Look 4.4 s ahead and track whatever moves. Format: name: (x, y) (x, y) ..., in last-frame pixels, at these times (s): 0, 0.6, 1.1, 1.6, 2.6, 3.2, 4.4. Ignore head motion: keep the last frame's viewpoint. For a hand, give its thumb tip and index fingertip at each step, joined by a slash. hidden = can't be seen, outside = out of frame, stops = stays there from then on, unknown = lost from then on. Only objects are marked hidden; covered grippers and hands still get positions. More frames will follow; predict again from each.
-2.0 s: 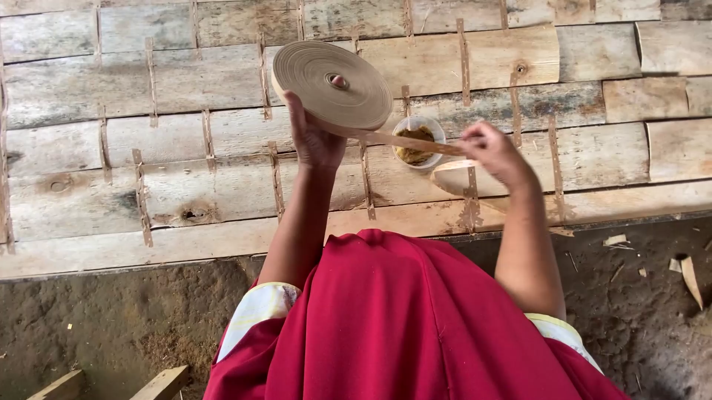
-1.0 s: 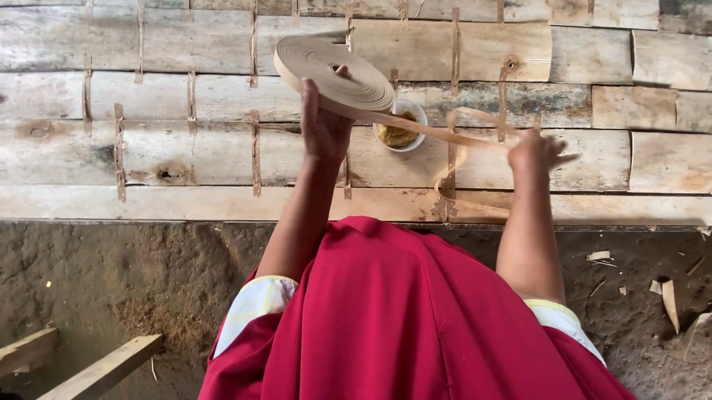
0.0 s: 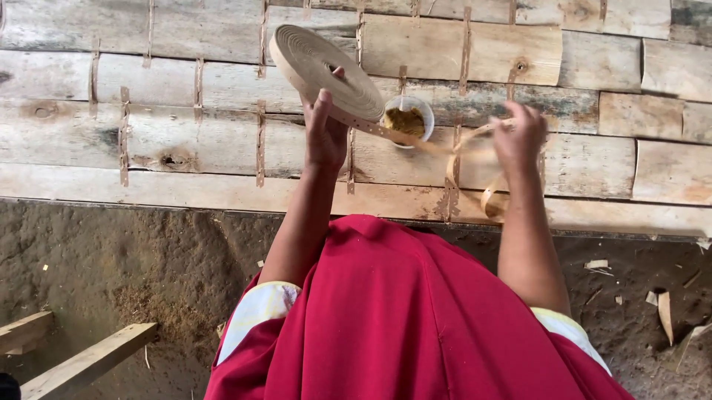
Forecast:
roll of brown paper tape: (327, 73) (352, 71) (352, 88) (341, 124) (298, 102) stops
plastic cup with yellow sponge: (406, 121) (406, 121) (406, 121) (419, 135) (576, 131) (566, 143) (566, 143)
long perforated strip of brown tape: (467, 150) (513, 124) (518, 159) (520, 170) (502, 167) (547, 156) (542, 134)
left hand: (321, 90)/(309, 66) (385, 99)/(332, 65) (367, 76)/(325, 76) (306, 141)/(308, 136) (534, 191)/(531, 185) (580, 158)/(572, 169) (657, 108)/(646, 129)
right hand: (492, 121)/(502, 105) (398, 136)/(393, 134) (379, 156)/(390, 156) (445, 142)/(456, 135) (595, 152)/(613, 160) (655, 145)/(664, 133) (550, 178)/(559, 148)

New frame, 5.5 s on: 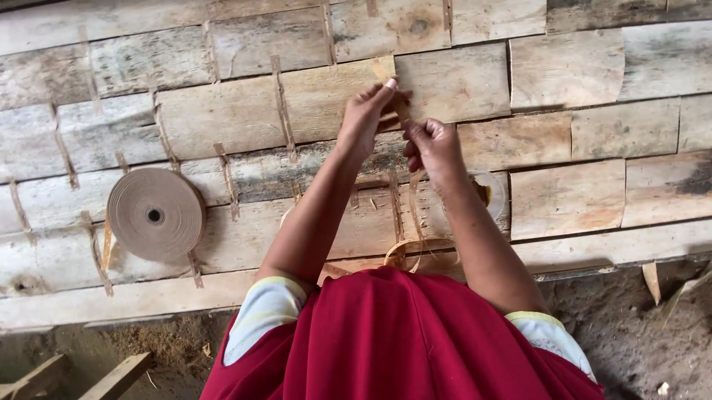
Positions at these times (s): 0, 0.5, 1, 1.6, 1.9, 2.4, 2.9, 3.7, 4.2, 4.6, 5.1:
long perforated strip of brown tape: (413, 206) (441, 180) (429, 153) (428, 143) (427, 148) (420, 167) (419, 180) (432, 155) (461, 132) (433, 202) (398, 219)
left hand: (392, 83)/(397, 79) (435, 32)/(432, 27) (429, 13)/(423, 10) (414, 14)/(421, 10) (428, 36)/(428, 22) (428, 59)/(423, 26) (431, 59)/(425, 26) (428, 56)/(426, 6) (497, 97)/(496, 97) (427, 199)/(429, 214) (422, 205)/(422, 219)
right hand: (407, 122)/(408, 137) (453, 115)/(450, 118) (440, 85)/(436, 87) (432, 84)/(430, 88) (431, 88)/(429, 92) (425, 93)/(425, 98) (414, 90)/(413, 98) (443, 91)/(437, 88) (547, 78)/(541, 73) (584, 135)/(587, 126) (491, 197)/(496, 186)

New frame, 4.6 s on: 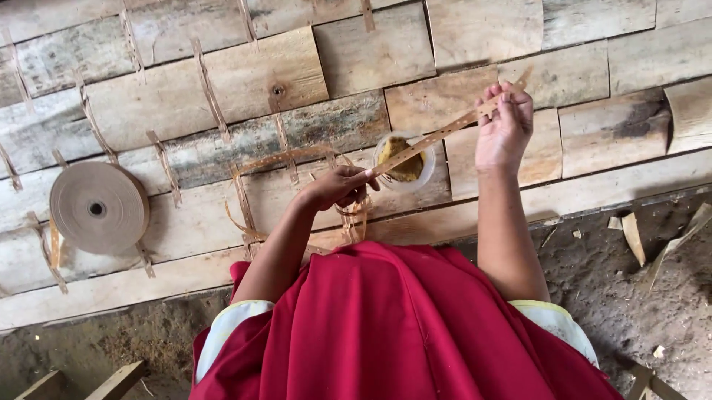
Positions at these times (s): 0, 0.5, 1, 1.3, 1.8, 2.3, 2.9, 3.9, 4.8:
long perforated strip of brown tape: (373, 173) (345, 194) (328, 212) (272, 171) (290, 215) (239, 283) (332, 149) (337, 142) (337, 145)
left hand: (368, 171)/(374, 187) (369, 179)/(371, 193) (331, 167)/(343, 188) (129, 250)/(175, 221) (298, 261)/(307, 224) (242, 186)/(257, 180) (299, 42)/(296, 40) (309, 14)/(305, 13) (324, 39)/(320, 19)
right hand: (505, 92)/(508, 83) (425, 163)/(427, 151) (366, 197)/(371, 168) (381, 199)/(383, 163) (317, 164)/(301, 162) (295, 171)/(283, 145) (337, 169)/(338, 167) (338, 157)/(338, 156) (337, 158)/(338, 157)

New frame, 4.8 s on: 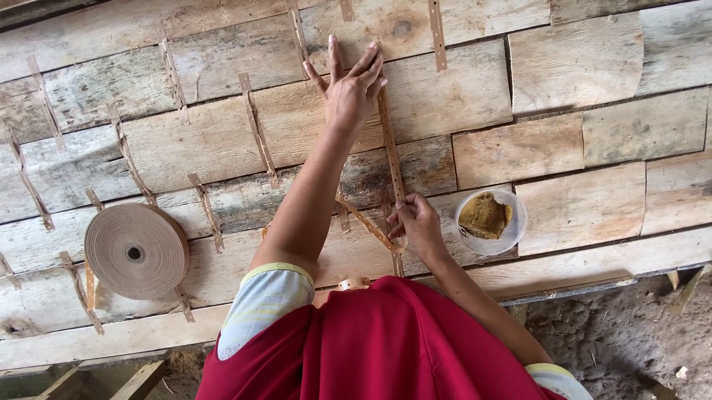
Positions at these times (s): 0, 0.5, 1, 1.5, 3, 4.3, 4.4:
long perforated strip of brown tape: (397, 194) (400, 197) (404, 201) (385, 232) (396, 185) (340, 276) (338, 279)
left hand: (387, 78)/(383, 54) (391, 104)/(396, 63) (398, 129)/(399, 83) (401, 135)/(400, 102) (401, 164)/(390, 102) (390, 185)/(383, 104) (384, 183)/(380, 103)
right hand: (396, 208)/(396, 206) (399, 209)/(398, 208) (404, 211)/(405, 208) (404, 204)/(403, 205) (419, 120)/(432, 110) (401, 152)/(423, 113) (433, 156)/(424, 132)

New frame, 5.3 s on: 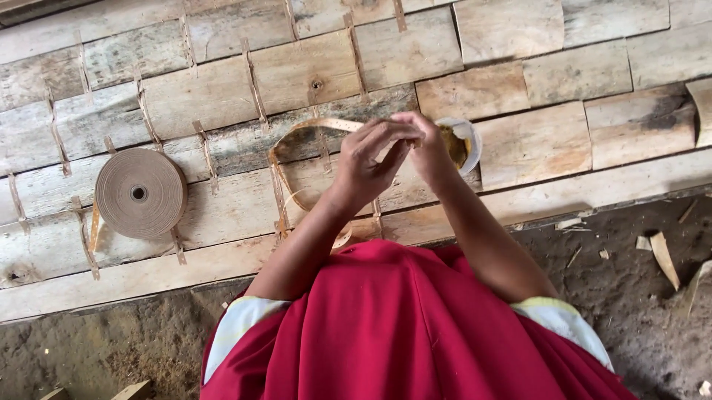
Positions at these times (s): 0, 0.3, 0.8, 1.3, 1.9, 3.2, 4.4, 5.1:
plastic cup with yellow sponge: (457, 146) (439, 140) (493, 116) stops
long perforated strip of brown tape: (311, 126) (332, 158) (431, 145) (457, 138) (454, 171) (456, 108) (409, 155) (403, 146)
left hand: (409, 140)/(419, 135) (434, 128)/(443, 118) (444, 73)/(453, 50) (373, 122)/(364, 116) (371, 123)/(369, 121) (473, 67)/(481, 45) (392, 73)/(392, 72) (385, 70)/(374, 36)
right hand: (402, 133)/(393, 120) (457, 134)/(453, 115) (441, 159)/(436, 146) (493, 148)/(501, 130) (381, 168)/(398, 130) (448, 126)/(482, 91) (405, 141)/(403, 149) (399, 136)/(396, 140)

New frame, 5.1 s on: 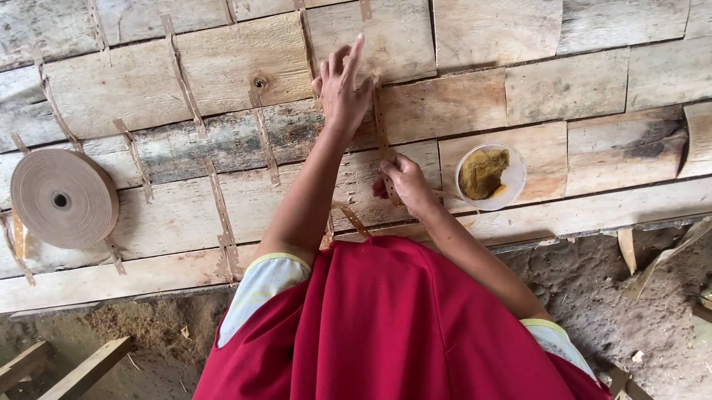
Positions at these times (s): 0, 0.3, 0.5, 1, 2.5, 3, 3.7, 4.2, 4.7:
long perforated strip of brown tape: (387, 176) (388, 177) (388, 178) (389, 182) (358, 227) (447, 155) (440, 136) (442, 167) (427, 147)
left hand: (374, 73)/(362, 36) (386, 98)/(387, 80) (385, 101)/(383, 77) (389, 129)/(386, 80) (390, 166)/(390, 120) (391, 174)/(375, 118) (395, 168)/(378, 118) (392, 166)/(369, 109) (389, 161)/(369, 98)
right hand: (384, 165)/(380, 167) (384, 165)/(379, 165) (384, 166)/(379, 170) (382, 167)/(381, 176) (371, 178)/(372, 186) (378, 110)/(408, 86) (373, 80)/(403, 69) (407, 125)/(404, 97) (405, 149)/(421, 136)

